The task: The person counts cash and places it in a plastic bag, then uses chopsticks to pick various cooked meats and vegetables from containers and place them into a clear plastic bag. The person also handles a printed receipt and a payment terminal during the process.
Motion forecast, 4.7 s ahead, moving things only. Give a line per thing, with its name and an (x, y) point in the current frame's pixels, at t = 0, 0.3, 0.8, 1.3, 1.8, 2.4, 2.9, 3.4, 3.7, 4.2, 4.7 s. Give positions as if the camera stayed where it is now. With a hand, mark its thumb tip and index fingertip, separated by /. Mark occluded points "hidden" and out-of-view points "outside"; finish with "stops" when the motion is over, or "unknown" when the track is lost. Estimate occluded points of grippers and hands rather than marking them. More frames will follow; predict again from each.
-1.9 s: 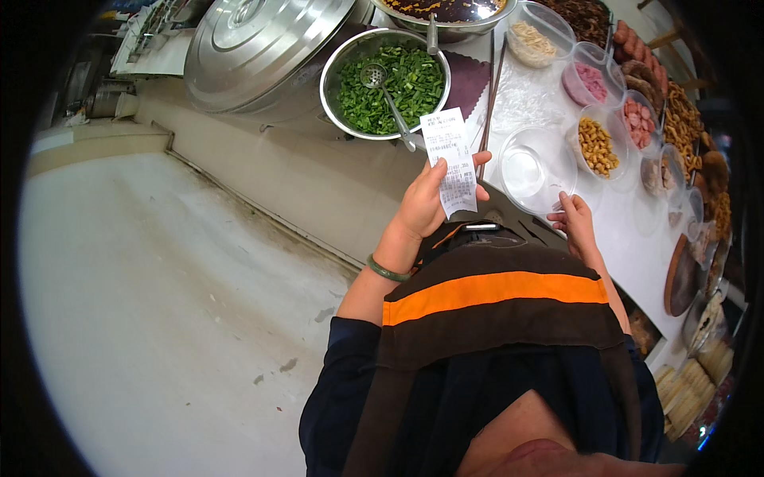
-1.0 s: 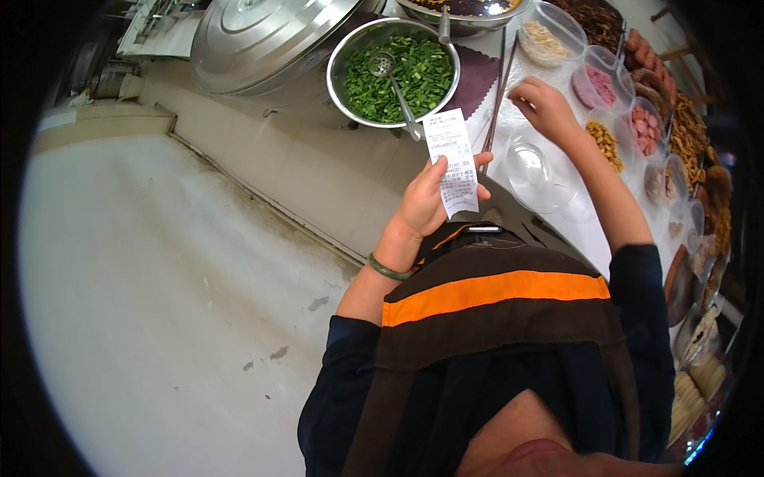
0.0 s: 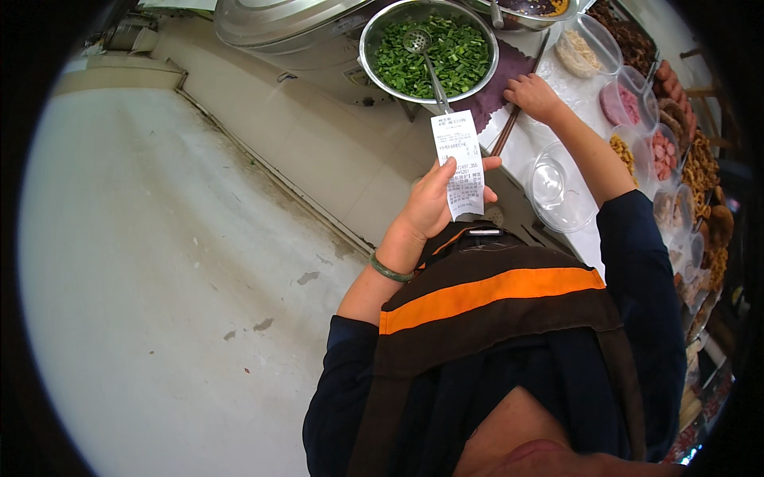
printed paper receipt: (460, 165) (463, 163) (469, 176) (499, 182) (500, 192) (499, 168) (503, 137) (503, 132) (506, 128) (509, 123) (534, 88)
clear plastic takeaway bowl: (561, 188) (561, 188) (561, 188) (560, 191) (553, 183) (555, 179) (568, 150) (568, 136) (571, 128) (576, 119) (604, 94)
pair of long wooden chopsticks: (518, 101) (521, 94) (698, 154) (701, 277) (686, 280) (674, 300) (698, 170) (678, 160) (677, 158) (677, 172) (708, 183)
clump of pink meat slices: hidden hidden hidden hidden hidden hidden hidden hidden hidden (630, 101) (653, 78)
left hand: (451, 155)/(476, 145) (454, 158)/(481, 150) (489, 181)/(482, 162) (515, 177)/(505, 163) (506, 177)/(507, 174) (511, 165)/(506, 146) (519, 137)/(507, 126) (515, 127)/(503, 122) (516, 121)/(508, 119) (516, 111)/(512, 115) (552, 83)/(542, 85)
right hand: (517, 98)/(514, 96) (520, 92)/(516, 89) (681, 142)/(676, 124) (688, 262)/(685, 255) (664, 261)/(660, 257) (656, 283)/(654, 276) (673, 138)/(670, 133) (664, 143)/(659, 137) (662, 143)/(655, 138) (673, 168)/(666, 160) (708, 198)/(703, 187)

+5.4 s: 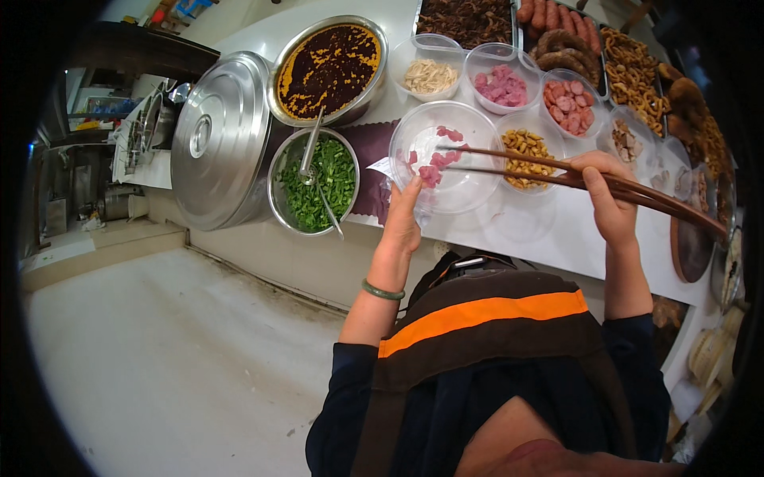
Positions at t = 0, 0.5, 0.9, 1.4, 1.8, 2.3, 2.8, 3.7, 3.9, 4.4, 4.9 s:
printed paper receipt: (392, 174) (396, 193) (390, 194) (397, 205) (414, 214) (446, 227) (541, 236) (589, 220) (592, 222) (601, 222) (603, 225)
clear plastic takeaway bowl: (445, 156) (446, 171) (438, 173) (441, 181) (451, 183) (482, 200) (567, 218) (611, 227) (613, 229) (621, 231) (622, 237)
pair of long wooden chopsticks: (585, 176) (566, 184) (543, 212) (547, 237) (573, 257) (605, 266) (651, 274) (745, 236) (731, 246) (731, 264) (730, 251)
clump of pink meat slices: (437, 160) (438, 171) (431, 172) (439, 183) (453, 187) (484, 203) (572, 222) (612, 223) (614, 226) (622, 229) (624, 233)
left hand: (418, 177)/(412, 160) (410, 190)/(418, 178) (404, 192)/(412, 180) (404, 193)/(427, 183) (410, 194)/(435, 190) (445, 202)/(466, 197) (547, 218)/(549, 214) (602, 216)/(591, 208) (607, 221)/(592, 211) (613, 222)/(602, 213) (618, 228)/(604, 216)
right hand: (580, 169)/(571, 165) (561, 170)/(551, 167) (534, 199)/(527, 199) (531, 224)/(525, 222) (599, 255)/(587, 249) (637, 273)/(626, 270) (676, 278)/(670, 277) (743, 226)/(737, 227) (734, 236)/(729, 233) (736, 254)/(732, 249) (726, 231)/(725, 229)

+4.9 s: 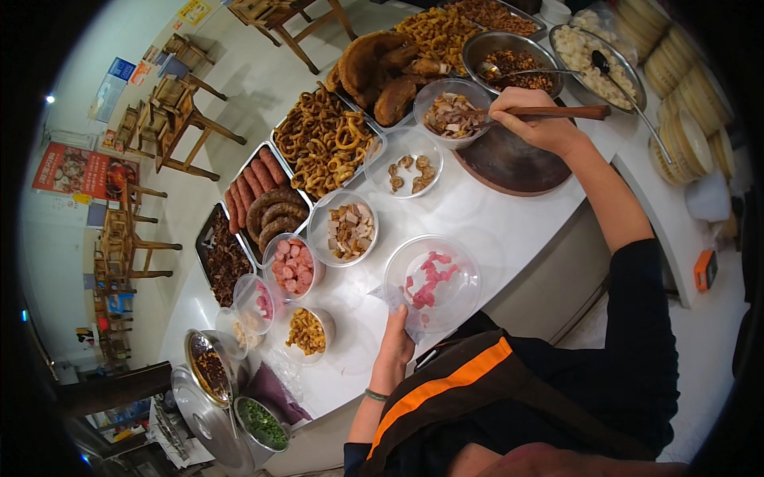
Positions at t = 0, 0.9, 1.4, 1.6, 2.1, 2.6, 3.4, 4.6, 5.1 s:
printed paper receipt: (399, 308) (427, 265) (421, 278) (419, 283) (418, 286) (423, 282) stops
clear plastic takeaway bowl: (432, 284) (448, 227) (442, 236) (441, 243) (447, 249) (450, 246) (451, 248) (451, 244) (450, 242)
pair of long wooden chopsticks: (537, 113) (577, 186) (589, 113) (593, 96) (548, 76) (553, 77) (561, 101) (582, 122) (554, 93)
clump of pink meat slices: (430, 279) (445, 232) (444, 238) (443, 242) (446, 250) (449, 247) stops
left hand: (402, 304)/(405, 287) (418, 240)/(428, 235) (408, 252)/(424, 244) (407, 258)/(422, 247) (413, 267)/(423, 257) (417, 264)/(427, 254) (419, 264)/(430, 255) stops
right hand: (502, 114)/(499, 113) (586, 176)/(575, 175) (601, 97)/(587, 91) (580, 84)/(571, 81) (526, 68)/(523, 73) (531, 70)/(526, 74) (555, 85)/(547, 88) (567, 106)/(560, 106) (532, 86)/(529, 92)

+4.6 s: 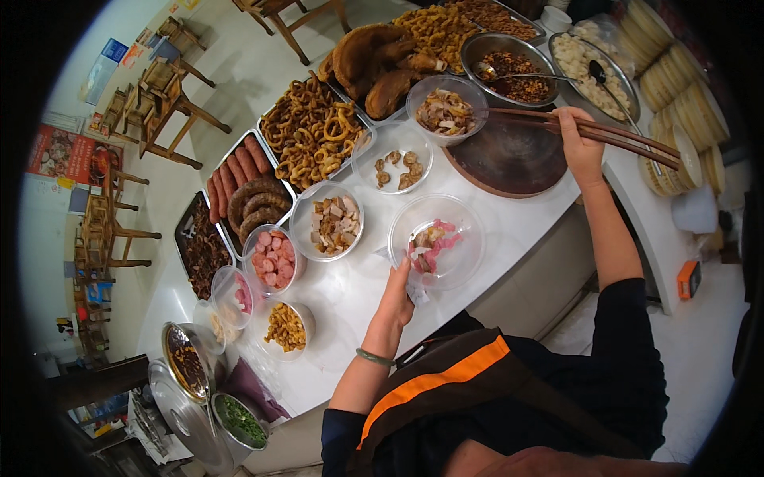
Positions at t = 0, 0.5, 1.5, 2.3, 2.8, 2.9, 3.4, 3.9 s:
printed paper receipt: (411, 279) (411, 278) (410, 279) (411, 275) (411, 269) (410, 271) (394, 280) (391, 280)
clear plastic takeaway bowl: (437, 242) (436, 240) (434, 242) (436, 238) (435, 233) (434, 234) (415, 236) (410, 245)
pair of long wooden chopsticks: (579, 128) (554, 98) (578, 95) (583, 99) (560, 129) (570, 103) (548, 91) (501, 49)
clear tub of sliced brown meat: (446, 110) (447, 109) (476, 129) stops
clump of pink meat slices: (436, 243) (435, 241) (433, 242) (433, 240) (434, 233) (431, 235) (419, 228) (413, 238)
left hand: (407, 256)/(415, 252) (407, 256)/(414, 250) (406, 255)/(414, 251) (409, 249)/(415, 244) (407, 243)/(413, 241) (405, 246)/(411, 244) (376, 262)/(390, 244) (377, 268)/(384, 254)
right hand: (565, 111)/(557, 111) (532, 88)/(528, 94) (554, 83)/(547, 86) (563, 85)/(557, 88) (554, 113)/(546, 121) (560, 87)/(550, 92) (583, 67)/(568, 63) (477, 48)/(473, 47)

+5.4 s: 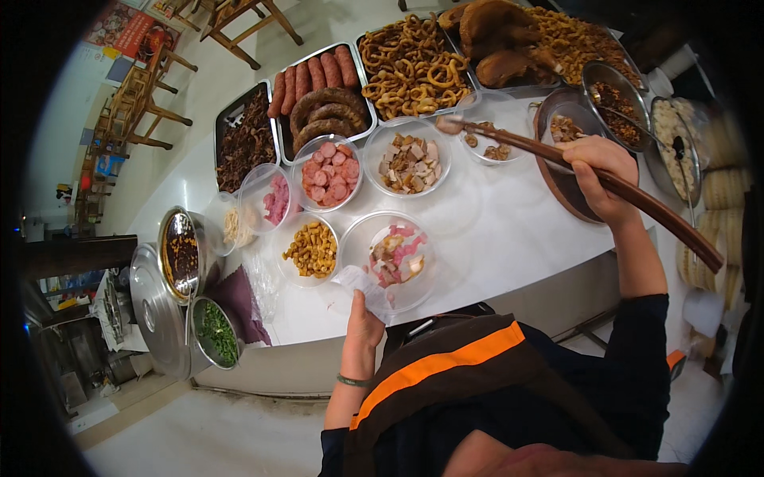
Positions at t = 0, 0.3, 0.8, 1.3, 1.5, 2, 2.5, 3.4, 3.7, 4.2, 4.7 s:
printed paper receipt: (364, 290) (358, 297) (367, 312) (365, 310) (365, 303) (402, 254) (445, 235) (422, 246) stops
clear plastic takeaway bowl: (387, 261) (377, 269) (381, 281) (380, 282) (385, 274) (437, 230) (488, 214) (467, 219) stops
pair of long wooden chopsticks: (591, 173) (586, 161) (489, 32) (499, 53) (554, 59) (687, 175) (675, 196) (609, 205) (625, 211) (681, 197) (673, 190)
clump of pink meat slices: (396, 252) (386, 258) (391, 271) (389, 269) (394, 262) (449, 213) (496, 208) (464, 217) (462, 215) (466, 217) (466, 220)
small chunk of brown meat: (449, 124) (449, 90) (446, 5) (444, 14) (444, 14) hidden hidden hidden hidden hidden hidden
left hand: (353, 288)/(368, 267) (344, 295)/(359, 275) (352, 309)/(362, 289) (353, 309)/(364, 290) (355, 300)/(367, 280) (392, 255)/(409, 226) (440, 229)/(454, 207) (431, 237)/(433, 215) (429, 235)/(429, 213) stops
right hand: (574, 161)/(573, 158) (554, 139)/(558, 134) (465, 24)/(464, 18) (473, 42)/(472, 37) (518, 40)/(516, 35) (682, 155)/(674, 147) (681, 184)/(674, 177) (624, 193)/(612, 191) (682, 206)/(670, 201) (676, 176)/(669, 173) (658, 166)/(651, 163)

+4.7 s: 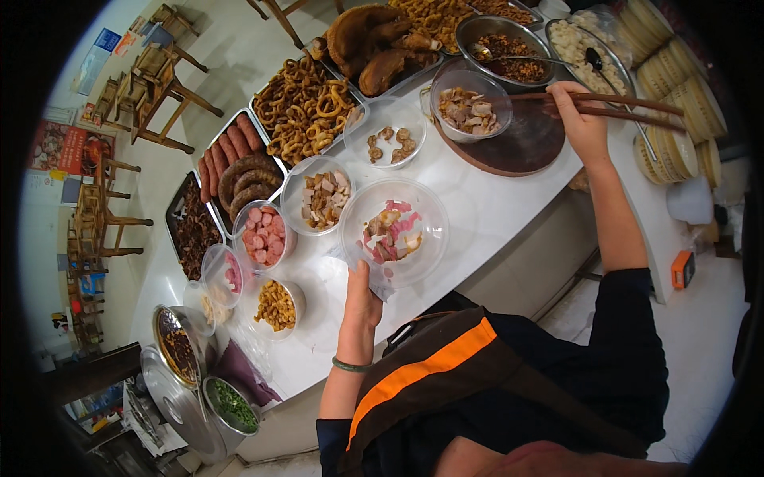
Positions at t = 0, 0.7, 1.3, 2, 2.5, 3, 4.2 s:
printed paper receipt: (366, 270) (372, 262) (378, 264) (320, 309) (309, 373) (314, 423) (336, 465)
clear plastic takeaway bowl: (394, 231) (404, 229) (406, 227) (356, 269) (317, 335) (306, 398) (315, 450)
pair of long wooden chopsticks: (585, 104) (576, 88) (590, 104) (415, 185) (290, 373) (265, 378) (207, 318)
clump of pink meat slices: (393, 230) (403, 227) (405, 226) (344, 271) (309, 339) (304, 397) (317, 446)
left hand: (356, 257)/(362, 240) (368, 255)/(373, 238) (373, 252)/(377, 236) (343, 303)/(334, 288) (309, 373)/(306, 348) (308, 425)/(308, 407) (326, 471)/(325, 456)
right hand: (556, 88)/(549, 89) (556, 74)/(548, 76) (598, 89)/(584, 86) (495, 112)/(475, 118) (335, 287)/(333, 292) (275, 311)/(275, 317) (209, 293)/(204, 292)

